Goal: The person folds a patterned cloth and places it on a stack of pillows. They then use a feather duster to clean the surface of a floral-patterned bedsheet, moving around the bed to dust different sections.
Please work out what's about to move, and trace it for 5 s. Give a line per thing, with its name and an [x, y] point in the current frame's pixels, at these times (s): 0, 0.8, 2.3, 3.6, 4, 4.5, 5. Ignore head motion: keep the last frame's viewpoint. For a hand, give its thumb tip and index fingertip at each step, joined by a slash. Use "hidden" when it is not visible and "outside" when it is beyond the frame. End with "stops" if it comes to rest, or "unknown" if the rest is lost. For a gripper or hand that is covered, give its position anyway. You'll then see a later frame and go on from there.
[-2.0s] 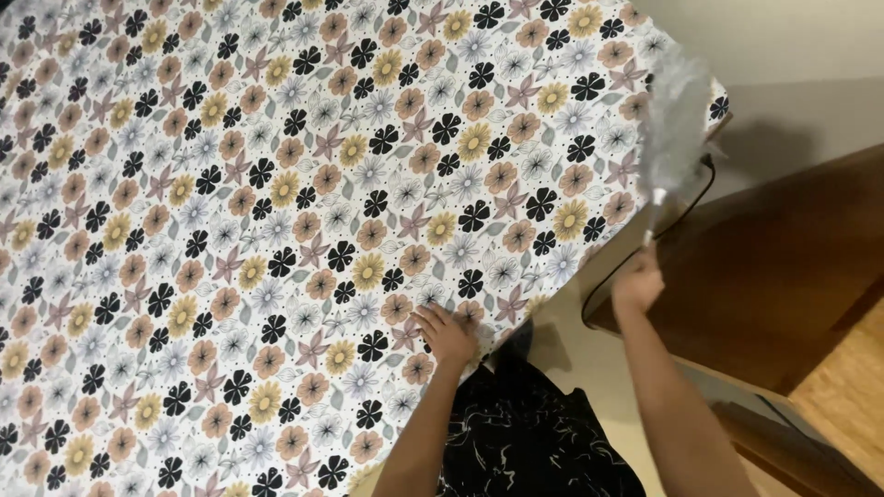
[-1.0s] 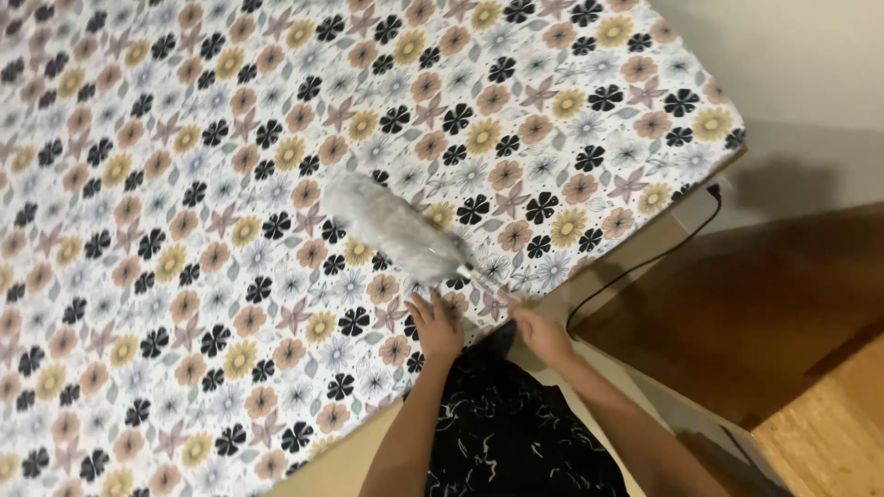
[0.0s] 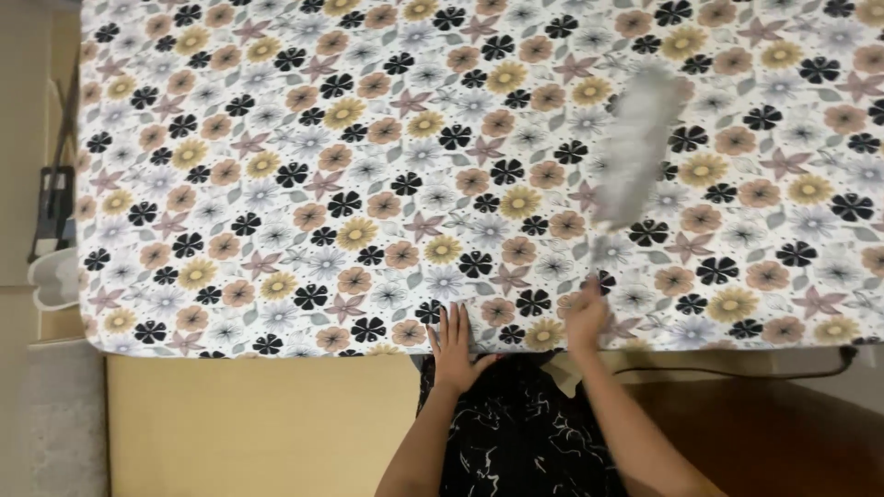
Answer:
grey feather duster: [628, 173] [371, 237] [358, 186] [110, 203] [270, 138] [97, 175] [103, 284]
left hand: [498, 357]/[460, 308] [353, 358]/[309, 324] [353, 355]/[315, 329] [229, 313]/[194, 293] [224, 318]/[187, 292] [224, 329]/[182, 302] [217, 331]/[160, 331]
right hand: [583, 291]/[577, 305] [397, 359]/[393, 350] [380, 308]/[384, 283] [190, 259]/[206, 264] [277, 236]/[279, 218] [192, 264]/[205, 261] [199, 336]/[192, 323]

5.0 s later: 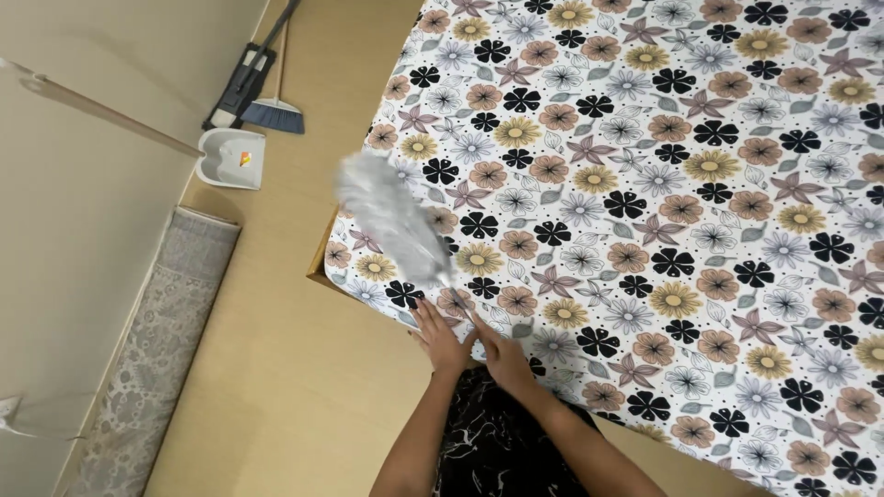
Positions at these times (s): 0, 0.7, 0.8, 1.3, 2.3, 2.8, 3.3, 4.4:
grey feather duster: [407, 237] [408, 236] [407, 244] outside outside outside outside outside
left hand: [481, 330]/[422, 302] [508, 330]/[482, 297] [516, 340]/[497, 304] [600, 347]/[587, 307] [728, 396]/[703, 344] [718, 399]/[690, 347] [832, 406]/[818, 362] outside/[862, 381]
right hand: [485, 337]/[479, 318] [494, 332]/[485, 318] [504, 330]/[489, 305] [864, 459]/[877, 447] [815, 434]/[809, 424] outside outside outside

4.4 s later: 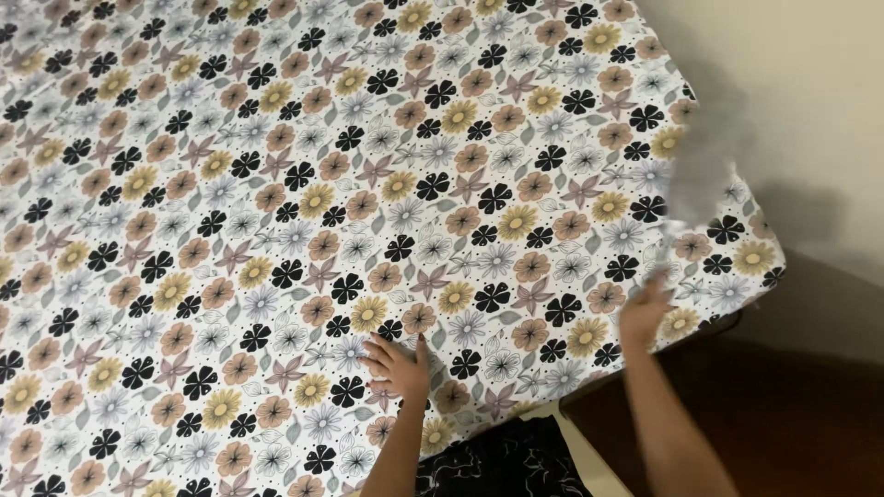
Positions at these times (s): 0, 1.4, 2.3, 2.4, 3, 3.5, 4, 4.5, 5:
grey feather duster: [693, 186] [533, 107] [358, 194] [422, 151] [164, 280] [352, 200] [39, 323] [184, 274] outside
left hand: [425, 343]/[375, 336] [416, 342]/[353, 290] [395, 359]/[348, 323] [386, 367]/[339, 331] [240, 451]/[185, 419] [226, 471]/[181, 429] [223, 474]/[174, 436] outside/[121, 471] outside
right hand: [650, 287]/[660, 276] [583, 209]/[575, 198] [448, 282]/[445, 278] [468, 262]/[465, 252] [247, 366]/[230, 349] [346, 292]/[347, 283] [124, 395]/[119, 373] [192, 361]/[189, 351] outside

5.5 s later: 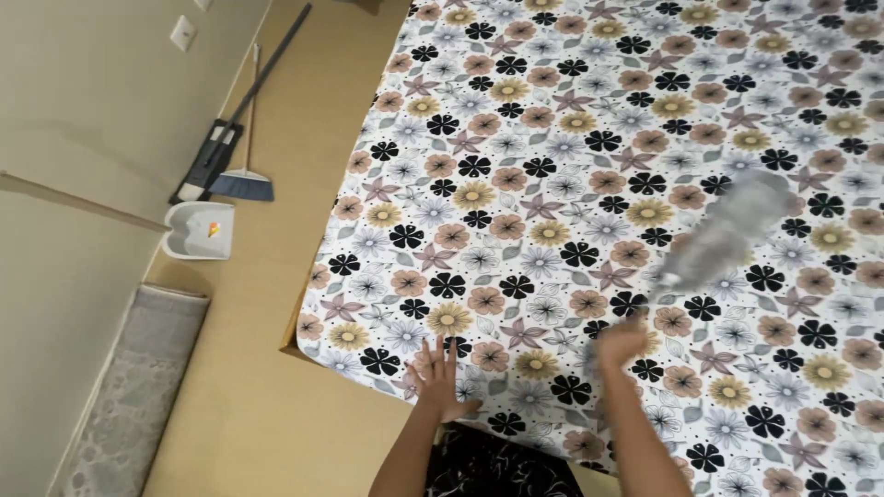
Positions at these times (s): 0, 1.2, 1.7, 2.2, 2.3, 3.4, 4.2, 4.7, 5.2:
grey feather duster: [707, 248] [358, 201] [397, 181] [492, 175] [443, 187] [380, 201] [484, 164] [460, 89] [434, 45]
left hand: [484, 406]/[451, 341] [339, 352]/[331, 309] [330, 349]/[328, 312] [338, 304]/[327, 308] [333, 307]/[321, 307] [203, 219]/[221, 209] [330, 77]/[342, 77] [387, 27]/[396, 29] outside
right hand: [636, 316]/[625, 318] [371, 307]/[374, 285] [390, 283]/[388, 278] [424, 256]/[441, 244] [391, 270]/[411, 255] [312, 259]/[323, 262] [409, 190]/[420, 199] [379, 111]/[398, 107] [340, 49]/[358, 54]

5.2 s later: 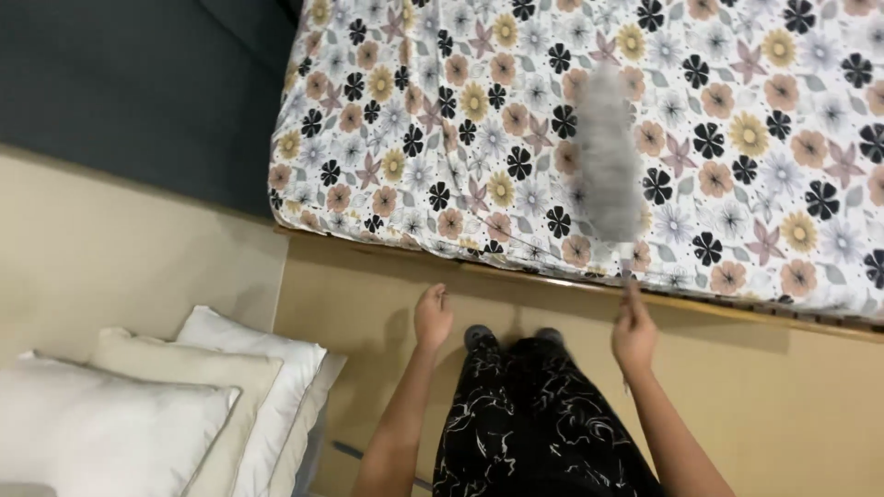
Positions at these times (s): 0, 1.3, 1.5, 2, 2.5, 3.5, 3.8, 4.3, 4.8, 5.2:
grey feather duster: [612, 186] [461, 199] [615, 220] [535, 214] [513, 201] [499, 180] [303, 201] [398, 139] [424, 91] [614, 105]
floral bedsheet: [594, 138] [594, 138] [594, 138] [594, 138] [476, 126] [468, 132] [481, 123] [491, 99] [519, 76] [500, 74]
left hand: [446, 294]/[444, 284] [347, 234]/[349, 227] [310, 212]/[303, 204] [308, 179]/[281, 196] [316, 182]/[313, 187] [283, 228]/[281, 238] [286, 229]/[284, 240] [302, 228]/[299, 240] [303, 213]/[292, 213] [292, 156]/[274, 160]
right hand: [619, 308]/[625, 282] [495, 300]/[498, 288] [549, 313]/[557, 300] [478, 303]/[493, 291] [468, 304]/[483, 290] [442, 281]/[455, 263] [368, 284]/[366, 263] [400, 248]/[399, 233] [454, 204]/[458, 184] [547, 199]/[569, 187]

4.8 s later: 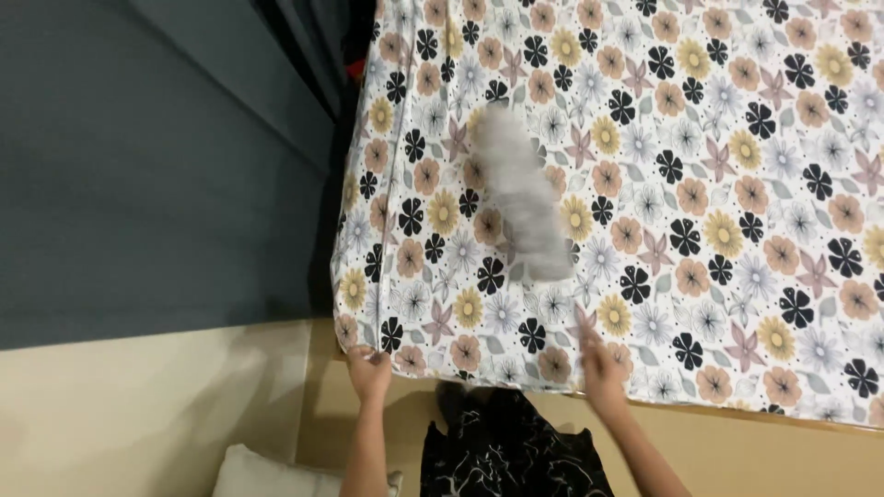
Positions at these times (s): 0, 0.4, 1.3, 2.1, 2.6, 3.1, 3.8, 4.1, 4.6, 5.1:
grey feather duster: [533, 221] [791, 258] [297, 288] [400, 233] [381, 232] [636, 251] [602, 184] [727, 232] [477, 175] outside
floral bedsheet: [628, 193] [608, 193] [558, 188] [579, 188] [567, 200] [576, 191] [614, 182] [611, 182] [633, 172] [628, 173]
left hand: [383, 349]/[369, 350] [367, 285]/[343, 289] [317, 325]/[315, 325] [330, 319]/[329, 327] [333, 316]/[334, 324] [333, 308]/[333, 313] [341, 293]/[322, 293] [393, 262]/[370, 260] [411, 274]/[381, 256] [431, 232]/[403, 236]
right hand: [587, 355]/[587, 330] [712, 359]/[734, 342] [389, 351]/[371, 318] [456, 342]/[454, 330] [408, 345]/[407, 319] [563, 320]/[575, 301] [600, 312]/[604, 291] [638, 298]/[636, 299] [545, 283]/[535, 279] [793, 323]/[809, 314]

